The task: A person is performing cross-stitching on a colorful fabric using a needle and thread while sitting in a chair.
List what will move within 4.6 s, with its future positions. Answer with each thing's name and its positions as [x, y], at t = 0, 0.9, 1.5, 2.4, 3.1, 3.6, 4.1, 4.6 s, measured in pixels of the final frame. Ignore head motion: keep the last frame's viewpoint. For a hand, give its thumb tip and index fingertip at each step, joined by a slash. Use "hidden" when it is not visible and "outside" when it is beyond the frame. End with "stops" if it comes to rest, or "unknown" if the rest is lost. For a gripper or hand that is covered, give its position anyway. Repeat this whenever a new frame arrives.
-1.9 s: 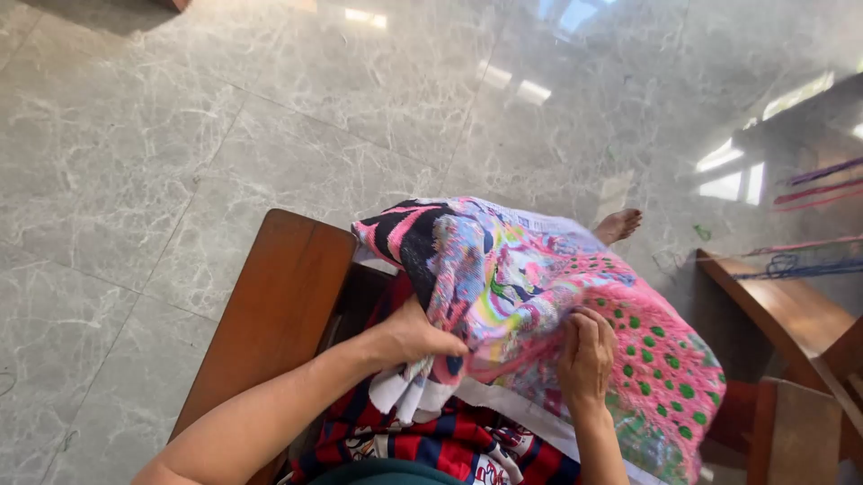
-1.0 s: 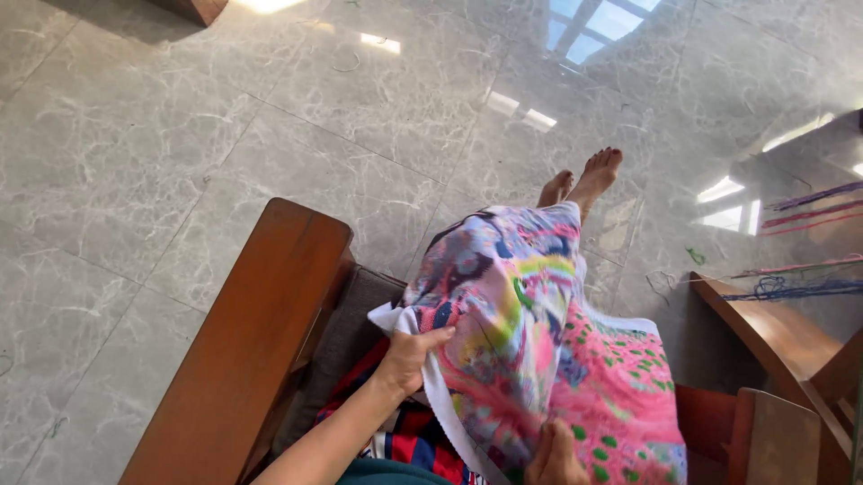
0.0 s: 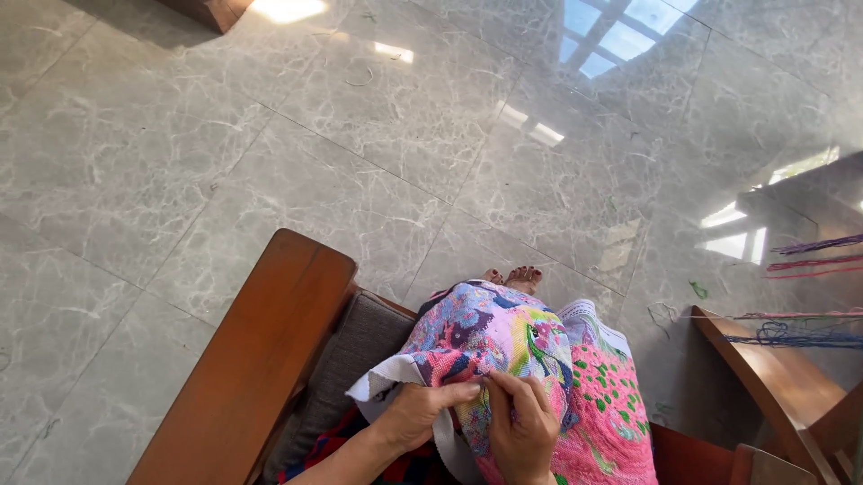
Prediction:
colorful cross-stitch fabric: [519, 364] [527, 378] [537, 360] [539, 409] [541, 390] stops
needle with blue thread: [483, 377] hidden hidden [608, 418] [511, 427] [501, 420] stops
left hand: [481, 386]/[487, 362] [465, 380]/[478, 348] [463, 392]/[474, 355] [505, 434]/[514, 390] [503, 427]/[506, 384] [499, 417]/[502, 377] [499, 417]/[504, 381] [497, 414]/[506, 387]
right hand: [489, 381]/[493, 372] [731, 398]/[725, 397] [742, 355]/[735, 355] [614, 423]/[612, 418] [517, 428]/[524, 419] [510, 432]/[512, 421] stops

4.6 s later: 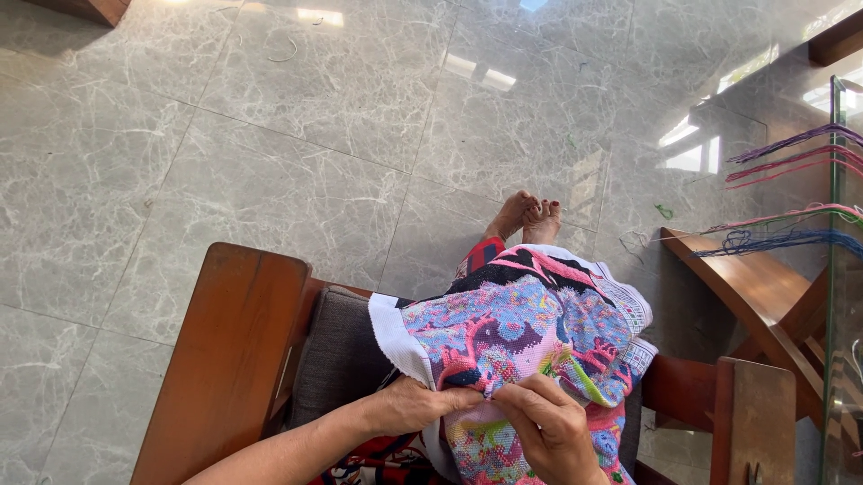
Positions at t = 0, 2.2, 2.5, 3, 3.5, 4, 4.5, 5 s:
colorful cross-stitch fabric: [520, 350] [522, 370] [520, 364] [516, 353] stops
needle with blue thread: [489, 396] hidden [583, 433] [484, 396] [486, 396] [488, 393] [487, 394] [491, 387]
left hand: [484, 388]/[490, 357] [495, 414]/[502, 372] [488, 404]/[487, 363] [488, 402]/[489, 377] [488, 400]/[490, 366] [473, 396]/[482, 372] [483, 390]/[482, 367] [481, 393]/[485, 357]

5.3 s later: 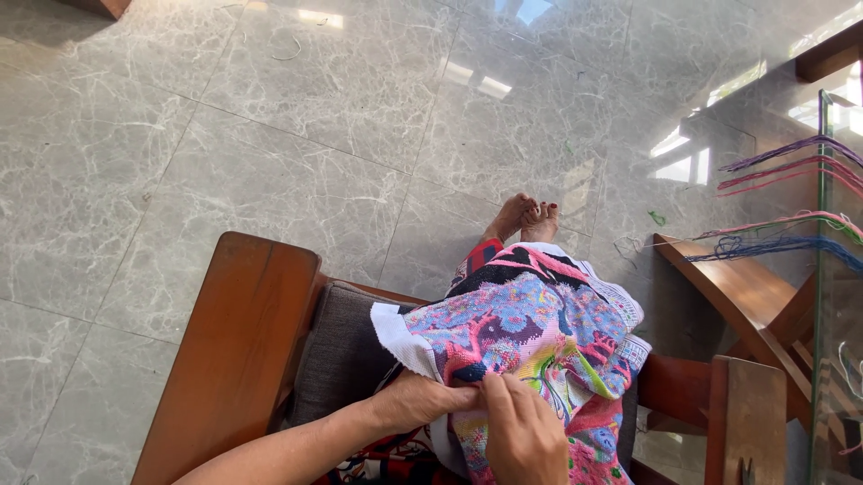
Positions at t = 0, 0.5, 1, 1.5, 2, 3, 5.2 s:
needle with blue thread: [485, 379] [630, 277] [766, 306] [495, 390] [494, 391] [492, 388] hidden
left hand: [491, 389]/[498, 362] [487, 395]/[497, 350] [491, 386]/[498, 354] [499, 391]/[498, 366] [498, 397]/[496, 374] [487, 387]/[482, 375] [497, 388]/[502, 353]
right hand: [484, 391]/[488, 374] [706, 268]/[725, 284] outside/[854, 349] [507, 399]/[504, 385] [510, 400]/[504, 385] [504, 391]/[499, 384] unknown

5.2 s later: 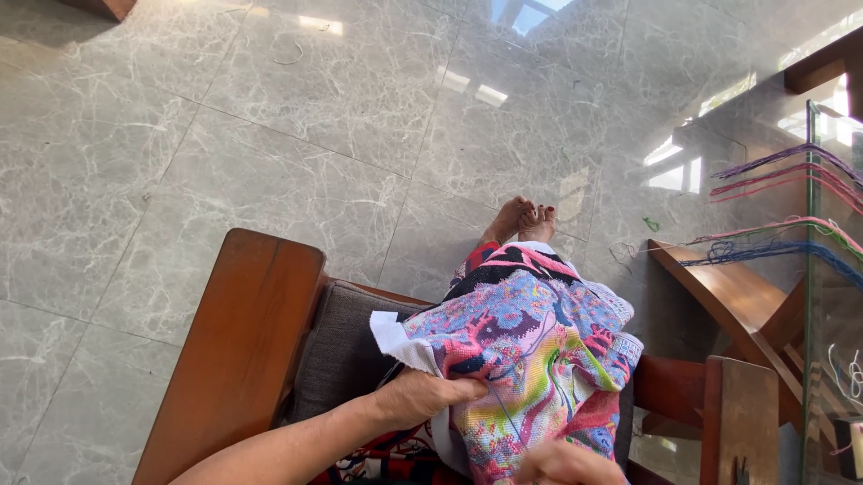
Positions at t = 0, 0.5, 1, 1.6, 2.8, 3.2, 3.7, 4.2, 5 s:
needle with blue thread: hidden hidden [545, 429] [492, 385] [495, 393] [492, 398] [487, 399] [488, 409] [491, 397]
left hand: [495, 384]/[500, 350] [492, 377]/[502, 341] [495, 392]/[501, 360] [495, 386]/[498, 377] [483, 398]/[485, 396] [484, 404]/[488, 404] [480, 404]/[478, 403] [488, 404]/[489, 404] [491, 411]/[473, 404]

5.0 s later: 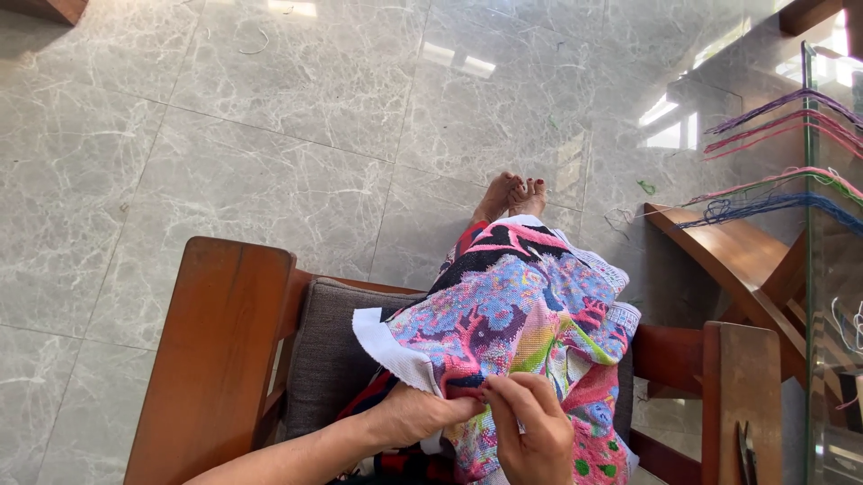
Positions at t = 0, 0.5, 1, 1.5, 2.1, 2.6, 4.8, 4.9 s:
needle with blue thread: [481, 387] [557, 294] [742, 246] [482, 368] [483, 372] [482, 372] hidden hidden
left hand: [485, 399]/[466, 394] [478, 380]/[483, 348] [480, 379]/[488, 355] [476, 358]/[484, 353] [487, 377]/[490, 363] [481, 367]/[476, 364] [490, 378]/[496, 356] [486, 380]/[497, 353]
right hand: [488, 394]/[490, 377] [613, 257]/[607, 263] outside/[839, 186] [495, 378]/[491, 364] stops

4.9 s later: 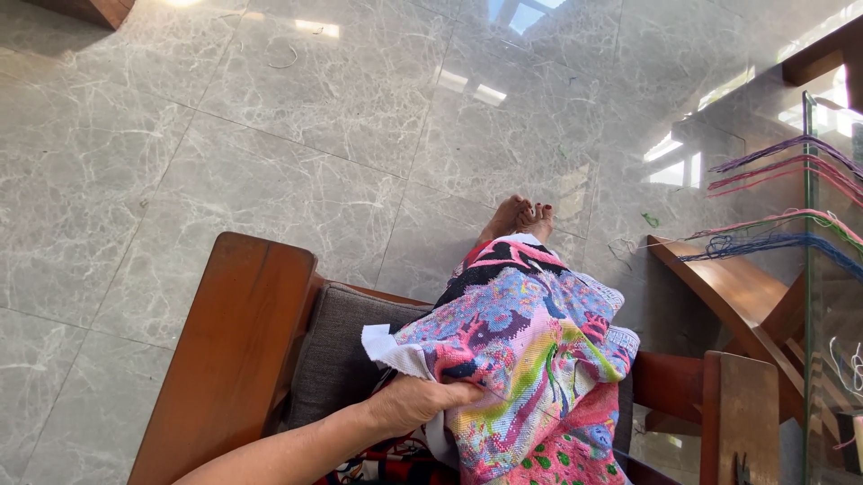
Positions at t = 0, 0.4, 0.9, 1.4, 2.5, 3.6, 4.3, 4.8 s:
needle with blue thread: hidden [488, 385] [490, 386] [489, 383] [480, 379] [648, 332] [490, 381] [489, 379]
left hand: [492, 389]/[502, 365] [488, 385]/[491, 364] [491, 385]/[493, 364] [485, 380]/[493, 367] [486, 380]/[494, 376] [484, 376]/[496, 354] [466, 394]/[485, 383] [490, 383]/[492, 369]
right hand: outside/[764, 467] [501, 397]/[498, 378] [503, 394]/[497, 377] [503, 387]/[499, 380] [498, 380]/[496, 375] [708, 351]/[699, 348] [505, 392]/[501, 377] [501, 385]/[498, 377]

